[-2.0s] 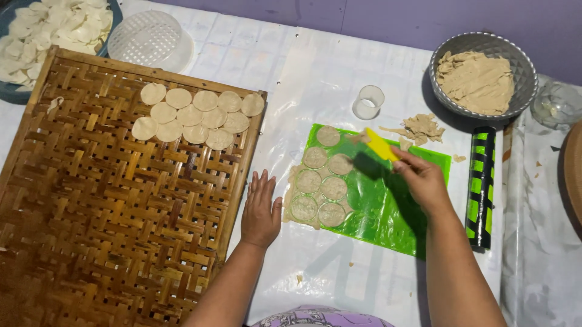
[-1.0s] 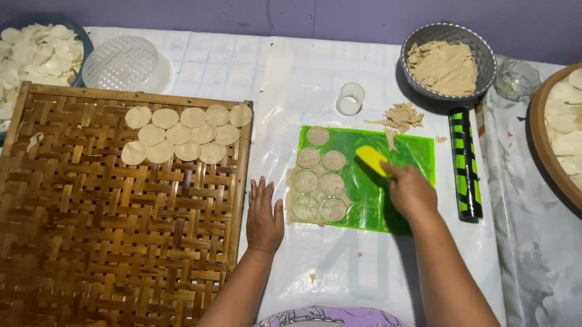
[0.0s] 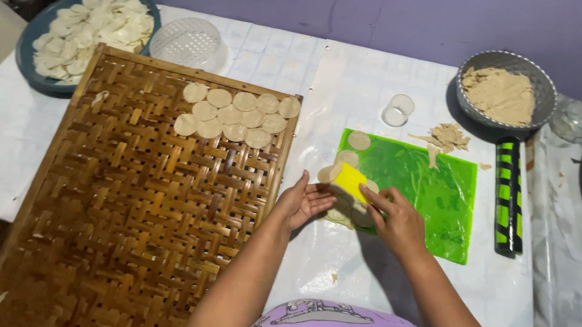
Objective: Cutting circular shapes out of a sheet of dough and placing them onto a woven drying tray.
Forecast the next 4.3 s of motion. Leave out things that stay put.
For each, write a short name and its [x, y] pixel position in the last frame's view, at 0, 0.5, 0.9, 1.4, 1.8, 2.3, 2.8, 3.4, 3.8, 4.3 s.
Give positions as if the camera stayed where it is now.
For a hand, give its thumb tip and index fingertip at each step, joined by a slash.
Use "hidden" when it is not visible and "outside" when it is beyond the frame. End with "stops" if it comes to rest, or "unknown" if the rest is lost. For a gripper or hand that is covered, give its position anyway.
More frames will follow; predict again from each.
yellow spatula: [351, 182] [337, 200] [336, 203] [362, 184] [373, 156] [369, 141] [329, 174] [330, 184] [346, 183] [398, 198]
round dough disc: [331, 173] [288, 179] [244, 156] [236, 146] stops
round dough disc: [359, 140] [359, 140] [359, 140] [359, 140] [359, 140] [353, 133] [305, 167] [220, 141] [213, 139] [215, 140]
left hand: [305, 169]/[326, 184] [283, 180]/[284, 176] [236, 153]/[238, 152] [225, 142]/[226, 136] [222, 141]/[216, 132] [256, 148]/[258, 140] [293, 162]/[298, 163] [217, 142]/[217, 136] [210, 146]/[199, 134] [243, 157]/[231, 139]
right hand: [366, 209]/[361, 191] [352, 222]/[350, 206] [354, 226]/[350, 211] [371, 208]/[374, 195] [381, 169]/[379, 166] [377, 160]/[378, 150] [350, 193]/[343, 182] [346, 203]/[345, 191] [359, 203]/[361, 194] [409, 218]/[407, 211]

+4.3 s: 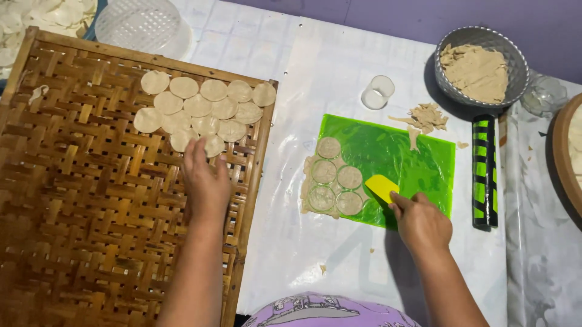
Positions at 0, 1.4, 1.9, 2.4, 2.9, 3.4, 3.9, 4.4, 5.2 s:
yellow spatula: [383, 188] [360, 161] [378, 156] [423, 120] [390, 187] [374, 187] [345, 194] [346, 192] [360, 180]
round dough disc: [349, 177] [349, 177] [349, 177] [349, 177] [349, 177] [351, 178] [315, 188] [226, 167] [163, 137]
left hand: [220, 158]/[204, 139] [302, 198]/[294, 180] [300, 197]/[293, 180] [301, 197]/[293, 179] [301, 197]/[293, 180] [298, 195]/[291, 179] [305, 182]/[314, 183] [221, 172]/[223, 169] [147, 136]/[145, 124]
right hand: [395, 208]/[392, 200] [376, 173]/[373, 168] [385, 173]/[386, 161] [430, 156]/[426, 133] [410, 206]/[400, 198] [394, 207]/[385, 199] [375, 216]/[358, 200] [372, 215]/[362, 202] [380, 201]/[375, 192]

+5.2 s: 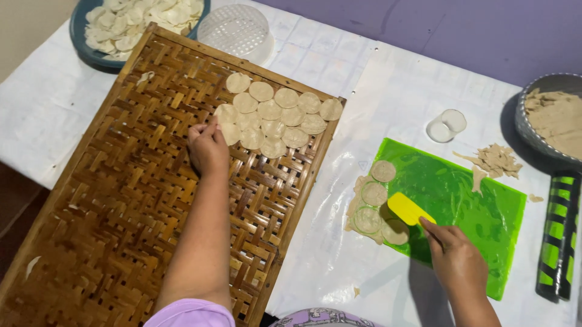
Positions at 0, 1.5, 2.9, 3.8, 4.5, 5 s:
yellow spatula: [409, 210] [373, 198] [434, 251] [411, 242] [395, 230] [406, 230]
round dough disc: [383, 171] [296, 171] [241, 157] stops
round dough disc: [395, 232] [395, 232] [395, 232] [386, 229] [318, 208] [229, 158]
left hand: [217, 130]/[217, 119] [298, 177]/[299, 168] [214, 144]/[207, 139] [362, 211]/[363, 197] [320, 204]/[322, 201] [216, 151]/[220, 148]
right hand: [428, 236]/[424, 225] [395, 221]/[389, 210] [459, 278]/[451, 267] [438, 273]/[427, 254] [420, 261]/[413, 245] [431, 262]/[423, 246]

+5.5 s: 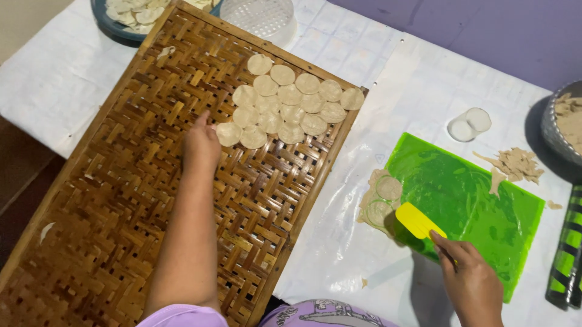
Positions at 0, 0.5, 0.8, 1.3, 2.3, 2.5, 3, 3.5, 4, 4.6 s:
yellow spatula: [417, 222] [415, 221] [405, 215] [395, 244] [419, 204] [418, 208] [424, 210] [420, 217] [422, 214] [416, 213]
left hand: [210, 132]/[206, 114] [262, 151]/[249, 126] [323, 194]/[324, 170] [338, 225]/[342, 208] [356, 226]/[360, 207] [385, 228]/[385, 205] [379, 221]/[384, 210] [375, 214]/[377, 205] [387, 226]/[384, 223] [377, 199]/[371, 185]
right hand: [439, 253]/[434, 239] [436, 248]/[430, 234] [418, 240]/[415, 230] [421, 262]/[410, 255] [437, 233]/[434, 219] [434, 236]/[433, 222] [438, 237]/[436, 225] [438, 242]/[433, 230] [440, 241]/[435, 228] [434, 239]/[430, 228]

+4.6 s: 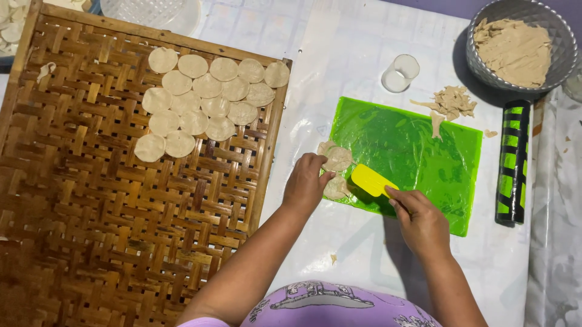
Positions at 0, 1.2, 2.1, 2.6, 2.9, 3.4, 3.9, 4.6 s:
yellow spatula: [372, 181] [353, 133] [435, 120] [377, 200] [368, 196] [372, 202] [357, 194] [352, 194]
round dough disc: [335, 188] [335, 188] [335, 188] [335, 188] [335, 188] [335, 188] [332, 189] [265, 157]
left hand: [333, 175]/[325, 162] [303, 173]/[307, 162] [302, 176]/[309, 167] [302, 176]/[311, 169] [304, 179]/[313, 171] [303, 179]/[313, 171] [298, 174]/[306, 165] [266, 160]/[265, 151]
right hand: [392, 203]/[387, 193] [370, 155]/[365, 144] [445, 143]/[441, 135] [398, 216]/[387, 207] [392, 211]/[383, 203] [395, 215]/[384, 211] [381, 210]/[373, 200] [378, 212]/[370, 200]

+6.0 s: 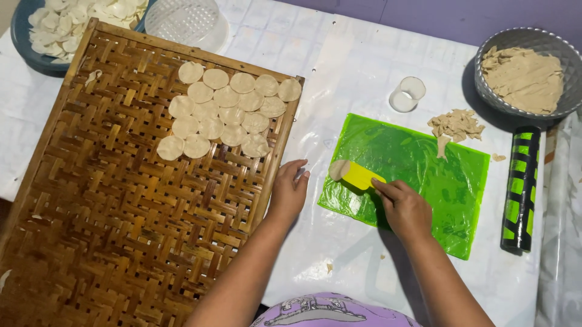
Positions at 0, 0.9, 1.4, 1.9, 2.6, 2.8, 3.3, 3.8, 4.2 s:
yellow spatula: [361, 176] [355, 183] [366, 184] [495, 150] [459, 158] [468, 155] [478, 177] [577, 75] [562, 62]
round dough disc: [339, 169] [275, 141] [270, 130] [280, 131] stops
pile of dough scraps: [456, 125] [456, 125] [456, 125] [456, 125] [442, 159] [431, 173] stops
left hand: [308, 175]/[307, 163] [267, 130]/[275, 135] [262, 115]/[262, 118] [342, 178]/[331, 158] [354, 189]/[341, 168] [354, 190]/[341, 169] [353, 188]/[342, 168] [406, 145]/[404, 129] [518, 80]/[475, 63]
right hand: [383, 195]/[373, 184] [379, 205]/[371, 196] [387, 205]/[382, 193] [500, 170]/[507, 173] [477, 191]/[475, 169] [480, 191]/[473, 167] [490, 203]/[486, 197] outside [569, 73]/[575, 81]

